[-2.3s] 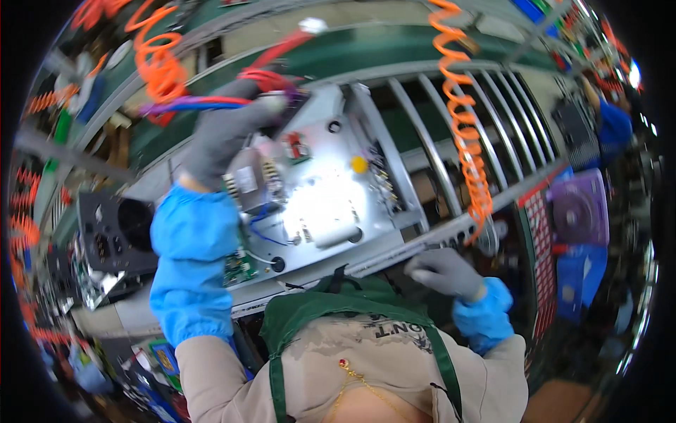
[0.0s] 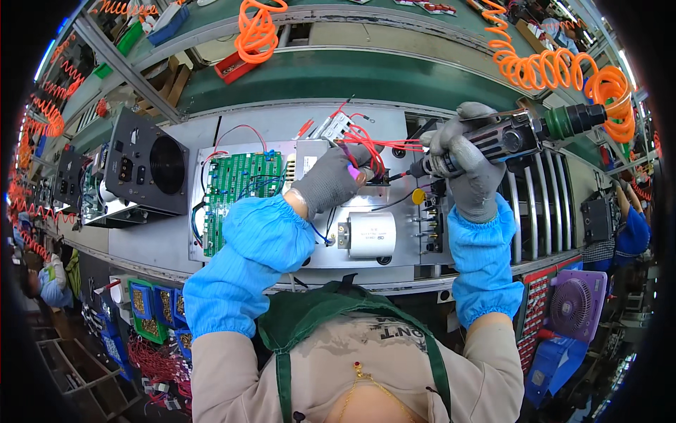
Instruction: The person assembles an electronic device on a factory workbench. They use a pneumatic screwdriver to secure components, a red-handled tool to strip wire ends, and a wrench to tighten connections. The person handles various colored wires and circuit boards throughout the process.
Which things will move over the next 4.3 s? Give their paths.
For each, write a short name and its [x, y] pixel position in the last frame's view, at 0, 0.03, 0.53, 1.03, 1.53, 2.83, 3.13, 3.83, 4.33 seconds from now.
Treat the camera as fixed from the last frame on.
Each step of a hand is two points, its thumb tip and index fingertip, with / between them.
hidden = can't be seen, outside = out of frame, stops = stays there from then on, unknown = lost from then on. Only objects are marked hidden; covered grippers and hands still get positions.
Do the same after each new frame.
black terminal block with red and blue wires: [376, 176] [375, 176] [380, 179] [379, 185] [382, 187] [377, 189] stops
black and green pneumatic screwdriver: [505, 139] [504, 138] [507, 135] [493, 158] [490, 158] [457, 145] [435, 129] [420, 124] [434, 127]
left hand: [367, 175]/[372, 169] [366, 175]/[371, 168] [370, 176]/[377, 166] [367, 180]/[375, 174] [378, 181]/[381, 174] [372, 183]/[377, 176] [360, 181]/[363, 178] [366, 181]/[363, 172] [361, 176]/[357, 158]
right hand: [459, 143]/[461, 102] [459, 144]/[460, 102] [454, 141]/[463, 103] [426, 167]/[429, 132] [421, 170]/[432, 136] [403, 176]/[402, 135] [396, 171]/[389, 126] [386, 163]/[381, 119] [394, 162]/[392, 119]

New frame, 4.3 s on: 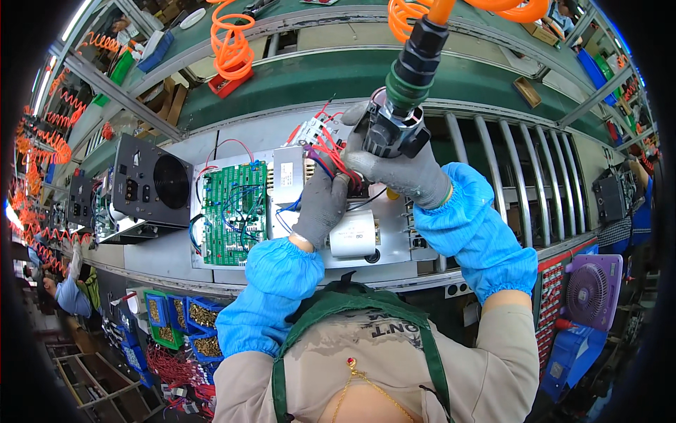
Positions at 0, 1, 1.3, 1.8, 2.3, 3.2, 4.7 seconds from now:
black terminal block with red and blue wires: [357, 189] [356, 194] [356, 196] [351, 198] [347, 193] [342, 193] [287, 199]
black and green pneumatic screwdriver: [395, 118] [391, 109] [383, 124] [408, 147] [415, 117] [430, 144] [362, 144]
left hand: [343, 176]/[340, 158] [344, 176]/[340, 160] [343, 185]/[339, 164] [350, 185]/[348, 170] [350, 187]/[345, 169] [352, 187]/[344, 168] [345, 225]/[340, 216]
right hand: [354, 160]/[351, 117] [350, 156]/[347, 114] [349, 171]/[338, 130] [362, 191]/[350, 151] [369, 165]/[362, 121] [373, 176]/[373, 139] [315, 187]/[304, 146]

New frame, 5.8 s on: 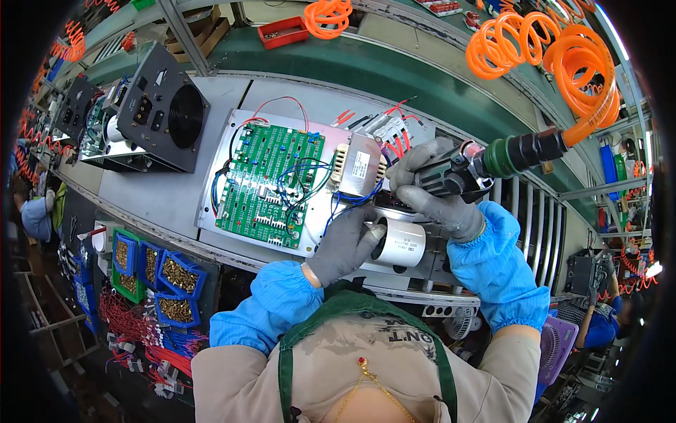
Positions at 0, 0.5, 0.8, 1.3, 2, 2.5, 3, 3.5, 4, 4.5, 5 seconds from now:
black and green pneumatic screwdriver: [467, 168] [460, 167] [463, 166] [465, 168] [512, 191] [511, 204] [504, 195] [501, 200] [500, 199] [497, 202] [499, 192]
left hand: [381, 229]/[374, 218] [377, 231]/[373, 225] [377, 229]/[372, 226] [377, 228]/[372, 229] [376, 228]/[369, 233] [376, 228]/[369, 235] [377, 228]/[373, 210] [378, 221]/[376, 192] [378, 220]/[380, 189] [375, 218]/[381, 184] [374, 222]/[379, 190]
right hand: [406, 195]/[408, 161] [403, 193]/[405, 162] [404, 196]/[404, 161] [407, 195]/[413, 165] [455, 201]/[472, 160] [457, 205]/[472, 165] [454, 211]/[467, 187] [449, 213]/[466, 190] [447, 212]/[462, 191] [446, 212]/[461, 189] [450, 204]/[458, 176]

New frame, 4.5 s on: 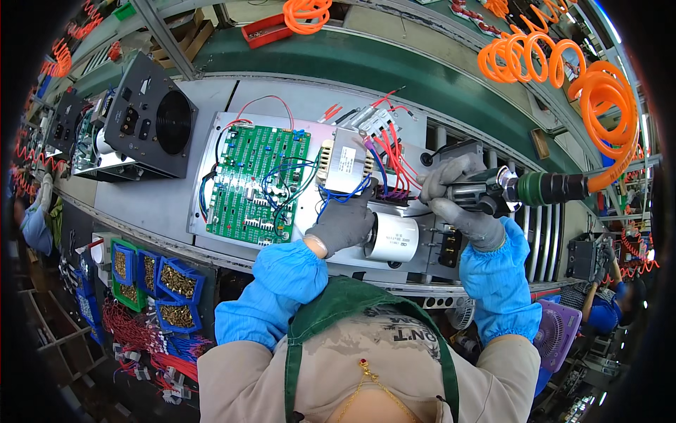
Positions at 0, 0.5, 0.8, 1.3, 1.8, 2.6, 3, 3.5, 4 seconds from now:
black and green pneumatic screwdriver: [491, 192] [493, 181] [501, 181] [523, 180] [528, 176] hidden hidden hidden hidden
silver pneumatic screwdriver with long bit: hidden hidden hidden hidden hidden [505, 188] [550, 227] [549, 249] [540, 258]
left hand: [367, 213]/[372, 178] [367, 217]/[370, 184] [314, 267]/[321, 249] [159, 276]/[158, 275] [157, 267]/[154, 266] [138, 275]/[136, 277] [217, 235]/[225, 217] [344, 233]/[344, 221] [375, 258]/[375, 241]
right hand: [438, 205]/[453, 180] [442, 197]/[449, 166] [462, 190]/[470, 157] [475, 188]/[478, 169] [489, 176]/[490, 161] [475, 190]/[486, 149] [549, 224]/[562, 184] [550, 249]/[567, 206] [558, 261]/[570, 215]

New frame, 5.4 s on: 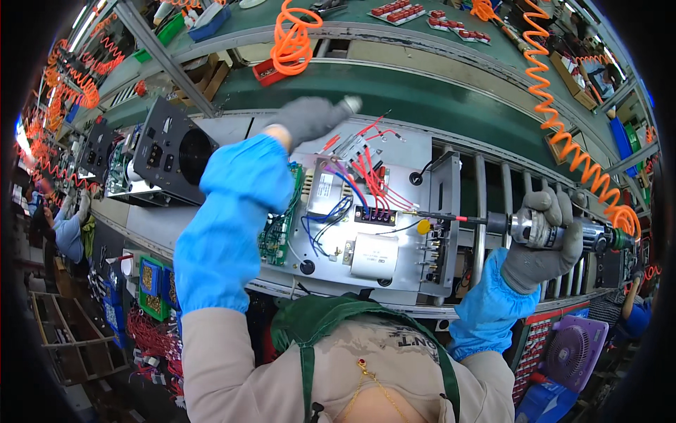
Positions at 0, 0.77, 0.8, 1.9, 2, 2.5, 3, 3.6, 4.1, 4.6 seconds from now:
silver pneumatic screwdriver with long bit: [551, 232] [572, 252] [572, 253] [562, 250] [558, 247] [551, 238] [521, 231] [512, 208] [511, 197] [512, 197]
white circuit breaker with red wires: [351, 147] [411, 125] [411, 127] [419, 189] [416, 187] [425, 189] [425, 187] [437, 185] stops
brass screw: [410, 214] [499, 187] [503, 186] [501, 149] [494, 147] [488, 145] [465, 188] [446, 181] stops
left hand: [358, 111]/[335, 115] [398, 145]/[398, 99] [397, 148]/[393, 99] [411, 210]/[417, 172] [409, 213]/[413, 174] [415, 212]/[427, 172] [420, 215]/[425, 177] [429, 216]/[433, 178] stops
right hand: [577, 236]/[582, 199] [600, 265]/[601, 250] [600, 266]/[602, 251] [588, 266]/[593, 247] [585, 264]/[590, 244] [582, 259]/[587, 233] [536, 223]/[537, 219] [525, 200]/[521, 194] [524, 186]/[521, 181] [523, 187]/[521, 182]

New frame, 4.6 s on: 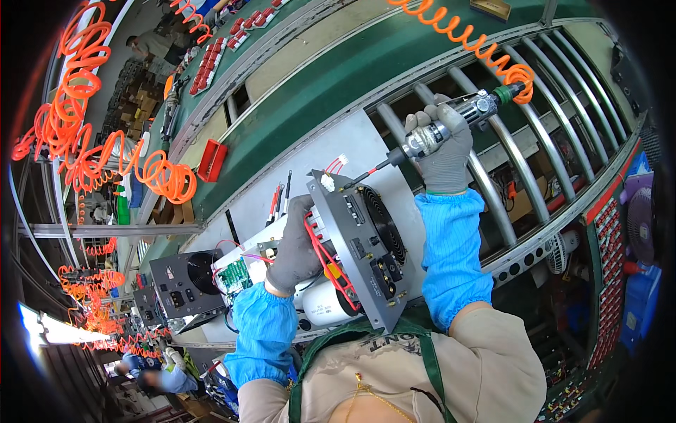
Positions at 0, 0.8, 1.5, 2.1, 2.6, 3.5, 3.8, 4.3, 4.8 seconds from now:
silver pneumatic screwdriver with long bit: [440, 129] [514, 138] [506, 149] [460, 221] [469, 223] [511, 161] [492, 167] [469, 174] [459, 175]
brass screw: hidden hidden hidden [313, 292] [313, 291] [382, 209] [375, 215] [364, 224] [361, 231]
left hand: [345, 244]/[324, 203] [298, 321]/[299, 314] [319, 299]/[318, 293] [299, 300]/[298, 287] [314, 293]/[313, 278] [269, 243]/[242, 202] [338, 238]/[318, 194] [342, 240]/[319, 195] [334, 238]/[305, 200]
right hand: [442, 107]/[439, 99] [546, 116]/[539, 90] [548, 123]/[524, 102] [543, 199]/[507, 116] [537, 201]/[510, 123] [540, 142]/[524, 109] [509, 144]/[499, 127] [482, 152]/[475, 137] [468, 154]/[459, 140]

